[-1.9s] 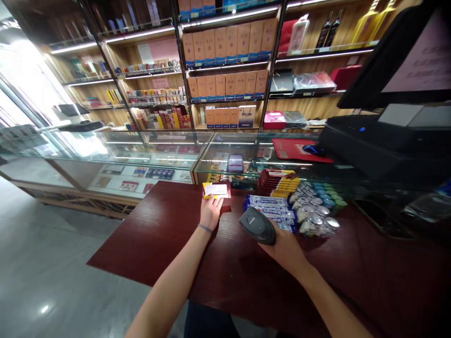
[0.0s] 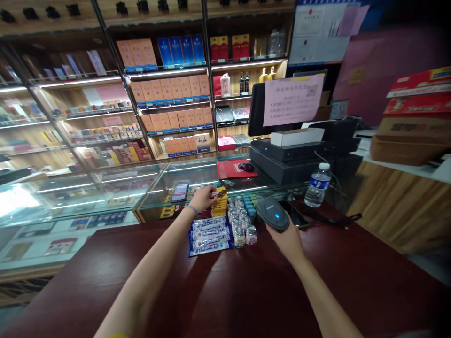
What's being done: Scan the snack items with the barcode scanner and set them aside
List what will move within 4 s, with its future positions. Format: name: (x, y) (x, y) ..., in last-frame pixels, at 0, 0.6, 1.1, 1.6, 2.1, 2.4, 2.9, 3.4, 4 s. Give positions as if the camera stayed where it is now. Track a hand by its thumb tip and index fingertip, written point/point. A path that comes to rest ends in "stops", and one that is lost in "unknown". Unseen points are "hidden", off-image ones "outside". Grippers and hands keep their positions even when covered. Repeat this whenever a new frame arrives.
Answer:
gray handheld barcode scanner: (273, 214) (273, 211) (272, 204) (263, 220) (263, 219) (263, 217) (262, 214) (236, 213) (199, 247)
red and yellow snack packet: (218, 192) (218, 194) (215, 195) (215, 195) (215, 195) (217, 194) (214, 195) (161, 214) (152, 222)
left hand: (219, 200)/(217, 192) (220, 203)/(218, 193) (186, 220)/(187, 215) (181, 237)/(184, 235) (212, 211)/(214, 198) (222, 204)/(226, 194) (208, 197)/(211, 192) (156, 219)/(153, 218) (150, 227)/(147, 229)
right hand: (267, 223)/(271, 213) (266, 219)/(271, 212) (261, 214)/(267, 211) (252, 227)/(259, 226) (251, 228)/(258, 218) (253, 226)/(260, 218) (252, 223)/(259, 214) (228, 223)/(236, 212) (200, 257)/(199, 239)

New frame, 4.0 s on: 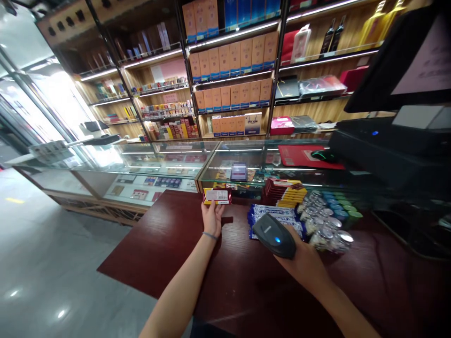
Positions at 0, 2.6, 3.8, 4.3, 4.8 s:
gray handheld barcode scanner: (274, 236) (314, 225) (370, 216) (348, 215) (281, 232)
red and yellow snack packet: (217, 195) (192, 195) stops
red and yellow snack packet: (285, 184) (285, 184) (296, 186) (235, 187) (218, 199)
left hand: (215, 199)/(210, 200) (199, 199)/(202, 193) (296, 194)/(308, 190) (234, 193)/(230, 191) (215, 202)/(212, 202)
right hand: (276, 246)/(274, 227) (301, 231)/(310, 219) (351, 222)/(363, 212) (330, 225)/(338, 217) (280, 244)/(281, 227)

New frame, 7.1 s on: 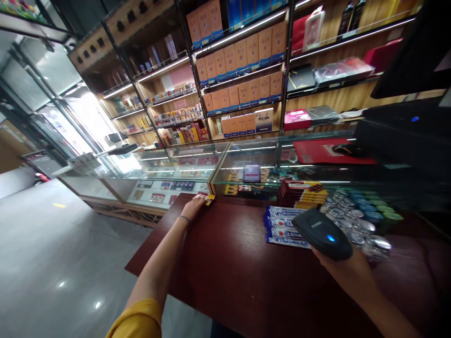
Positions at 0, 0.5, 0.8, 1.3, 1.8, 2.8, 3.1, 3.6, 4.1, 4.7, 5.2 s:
gray handheld barcode scanner: hidden (324, 234) (326, 232) (372, 226) (413, 221) (355, 222) (299, 231) (293, 236) (290, 233) (295, 231) (297, 230)
red and yellow snack packet: hidden hidden hidden (311, 186) (313, 185) (260, 195) (247, 201) (245, 201) (208, 190) (206, 198) (207, 196)
left hand: (202, 206)/(208, 203) (202, 203)/(208, 199) (206, 204)/(211, 200) (226, 198)/(229, 191) (316, 199)/(325, 188) (256, 200)/(248, 196) (245, 206)/(239, 205) (243, 206)/(239, 205) (209, 197)/(208, 194) (206, 203)/(211, 200) (209, 205)/(213, 199)

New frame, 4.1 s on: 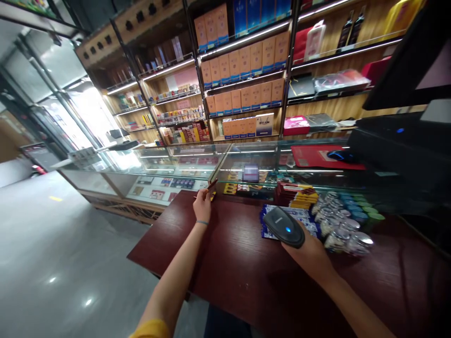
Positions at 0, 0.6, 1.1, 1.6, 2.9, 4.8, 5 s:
gray handheld barcode scanner: (284, 227) (288, 226) (291, 225) (342, 215) (399, 215) (309, 225) (316, 224)
red and yellow snack packet: hidden hidden hidden (301, 189) (301, 191) (215, 186) (210, 192)
left hand: (210, 193)/(209, 191) (207, 199)/(212, 197) (209, 202)/(213, 196) (239, 198)/(241, 190) (290, 197)/(295, 190) (214, 191)/(212, 187) (207, 199)/(211, 193)
right hand: (283, 236)/(283, 226) (285, 236)/(285, 224) (287, 233)/(288, 221) (330, 225)/(332, 216) (376, 224)/(380, 219) (301, 233)/(303, 225) (304, 230)/(308, 231)

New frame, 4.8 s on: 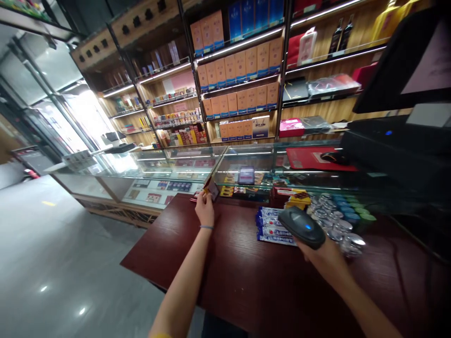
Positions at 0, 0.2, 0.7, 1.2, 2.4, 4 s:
gray handheld barcode scanner: (302, 227) (308, 226) (310, 226) (312, 225) (386, 216) (305, 226)
red and yellow snack packet: (210, 189) (206, 195) stops
red and yellow snack packet: hidden hidden hidden hidden (301, 193) (235, 201)
left hand: (209, 195)/(207, 190) (202, 202)/(206, 196) (201, 204)/(208, 199) (203, 206)/(208, 197) (295, 205)/(308, 196) (232, 204)/(229, 202)
right hand: (294, 236)/(297, 227) (298, 233)/(301, 233) (298, 234)/(302, 229) (300, 232)/(307, 237) (363, 223)/(365, 228) (299, 235)/(300, 225)

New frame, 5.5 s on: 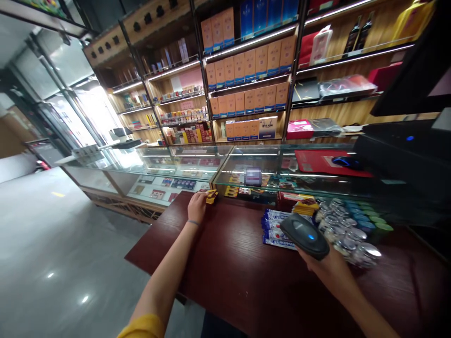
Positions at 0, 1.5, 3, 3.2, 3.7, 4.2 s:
gray handheld barcode scanner: (305, 236) (341, 223) hidden (294, 229) (287, 230) (292, 222)
red and yellow snack packet: hidden (301, 199) (257, 198) (247, 202) (245, 201) (218, 189)
left hand: (205, 199)/(209, 196) (258, 206)/(263, 197) (252, 203)/(249, 202) (244, 206)/(243, 207) (243, 206)/(240, 208) (216, 194)/(213, 194)
right hand: (298, 244)/(300, 234) (327, 231)/(328, 237) unknown

